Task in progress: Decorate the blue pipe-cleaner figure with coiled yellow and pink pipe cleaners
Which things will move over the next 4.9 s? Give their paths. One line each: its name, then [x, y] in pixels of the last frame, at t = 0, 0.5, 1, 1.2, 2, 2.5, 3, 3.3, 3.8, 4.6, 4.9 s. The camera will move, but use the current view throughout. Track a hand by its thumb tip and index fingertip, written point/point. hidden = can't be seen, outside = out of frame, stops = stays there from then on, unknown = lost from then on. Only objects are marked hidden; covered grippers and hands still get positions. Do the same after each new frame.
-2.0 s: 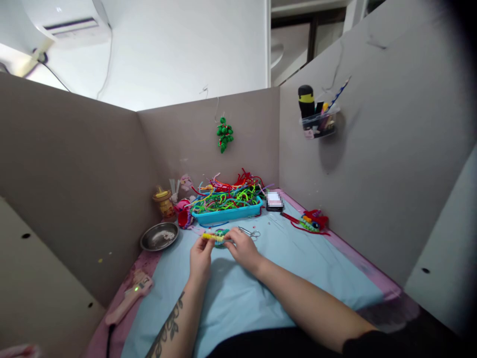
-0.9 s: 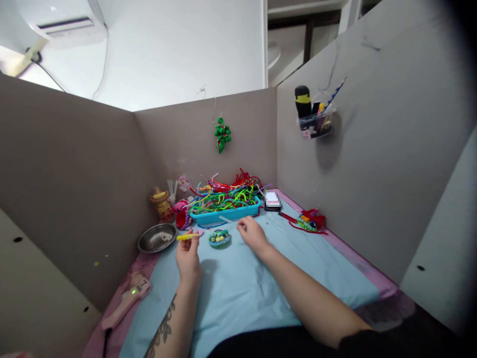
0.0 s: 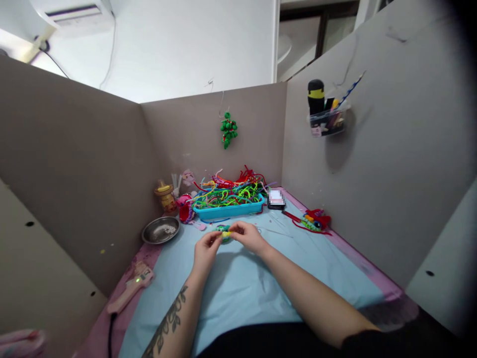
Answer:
right hand: [229, 235]/[229, 233] [226, 238]/[227, 233] [227, 236]/[227, 234] [226, 237]/[227, 235] [226, 239]/[228, 236] [229, 235]/[227, 234] [232, 236]/[229, 235] [234, 235]/[229, 236] [231, 233]/[230, 231] [227, 238]/[226, 239] [228, 241]/[223, 243]

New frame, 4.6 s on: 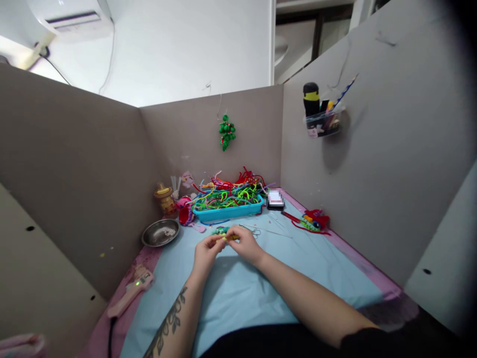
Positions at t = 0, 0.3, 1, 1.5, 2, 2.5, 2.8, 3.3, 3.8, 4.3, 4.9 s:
coiled yellow pipe cleaner: [227, 238] [224, 238] [226, 238] [230, 232] [230, 224] [231, 227] [229, 231] [226, 230] [221, 228] [221, 230] [222, 233]
blue pipe-cleaner figure: [221, 233] [221, 233] [221, 233] [221, 233] [222, 226] [218, 224] [221, 222] [217, 219] [218, 218] [222, 221] [223, 223]
left hand: [225, 240]/[224, 238] [226, 241]/[225, 240] [222, 239]/[221, 236] [211, 241]/[209, 229] [216, 231]/[213, 226] [213, 228]/[212, 222] [219, 230]/[216, 220] [215, 229]/[210, 221] [212, 229]/[208, 221] [212, 232]/[209, 219] [213, 234]/[212, 220]
right hand: [227, 239]/[226, 240] [228, 242]/[223, 244] [227, 240]/[224, 239] [231, 234]/[229, 234] [231, 227]/[231, 228] [231, 230]/[230, 229] [228, 233]/[227, 233] [227, 234]/[228, 226] [230, 228]/[231, 226] [234, 225]/[236, 224] [234, 228]/[237, 225]

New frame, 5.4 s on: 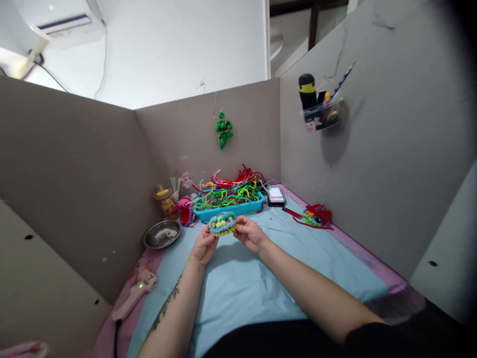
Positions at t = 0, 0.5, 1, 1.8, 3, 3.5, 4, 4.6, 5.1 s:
left hand: [215, 235]/[215, 221] [215, 235]/[211, 222] [218, 232]/[211, 224] [224, 232]/[219, 221] [230, 237]/[222, 221] [227, 237]/[225, 222] [226, 235]/[224, 221] [229, 240]/[227, 220] [231, 241]/[226, 220]
right hand: [235, 226]/[239, 223] [235, 225]/[239, 224] [232, 230]/[232, 229] [229, 233]/[229, 233] [230, 236]/[226, 238] [232, 237]/[230, 239] [230, 235]/[231, 240] [235, 228]/[233, 231] [235, 228]/[233, 232]

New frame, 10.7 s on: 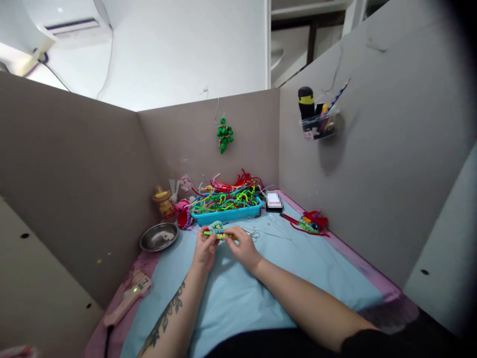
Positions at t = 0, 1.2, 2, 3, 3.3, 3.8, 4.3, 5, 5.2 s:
coiled yellow pipe cleaner: [222, 237] [224, 236] [218, 238] [235, 249] [238, 253] [226, 241] [227, 238] stops
blue pipe-cleaner figure: [215, 230] [215, 229] [214, 228] [225, 246] [228, 255] [225, 245] stops
left hand: [215, 234]/[208, 229] [214, 234]/[207, 225] [207, 236]/[204, 220] [214, 231]/[220, 229] [222, 241]/[226, 238] [223, 244]/[220, 237] [225, 245]/[223, 240] [223, 243]/[224, 242] [224, 244]/[226, 244]
right hand: [227, 238]/[223, 235] [227, 239]/[223, 237] [227, 235]/[229, 233] [231, 236]/[234, 232] [228, 246]/[230, 241] [230, 240]/[226, 241] [230, 239]/[224, 238] [234, 234]/[228, 234] [230, 240]/[225, 241]

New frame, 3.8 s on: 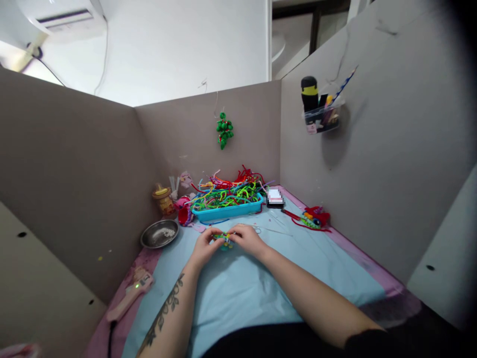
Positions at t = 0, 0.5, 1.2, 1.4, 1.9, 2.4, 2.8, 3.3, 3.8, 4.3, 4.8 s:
coiled yellow pipe cleaner: [227, 238] [227, 235] [228, 230] [225, 232] [226, 231] [226, 232] [226, 232] [225, 231] [229, 229] [218, 229] [217, 229]
blue pipe-cleaner figure: [225, 242] [226, 240] [228, 239] [227, 240] [225, 237] [225, 237] [225, 237] [225, 236] [226, 235] [225, 224] [225, 228]
left hand: [223, 240]/[221, 234] [225, 242]/[224, 236] [223, 239]/[225, 239] [224, 241]/[226, 240] [226, 244]/[229, 243] [227, 243]/[230, 243] [227, 244]/[229, 243] [227, 244]/[230, 243] [223, 238]/[224, 235] [225, 237]/[225, 226] [221, 233]/[223, 229]
right hand: [230, 236]/[227, 237] [230, 236]/[225, 235] [234, 231]/[229, 230] [231, 236]/[226, 237] [230, 240]/[227, 240] [231, 240]/[228, 242] [230, 244]/[228, 242] [230, 244]/[230, 244] [230, 234]/[228, 222] [227, 232]/[227, 220] [230, 230]/[232, 223]

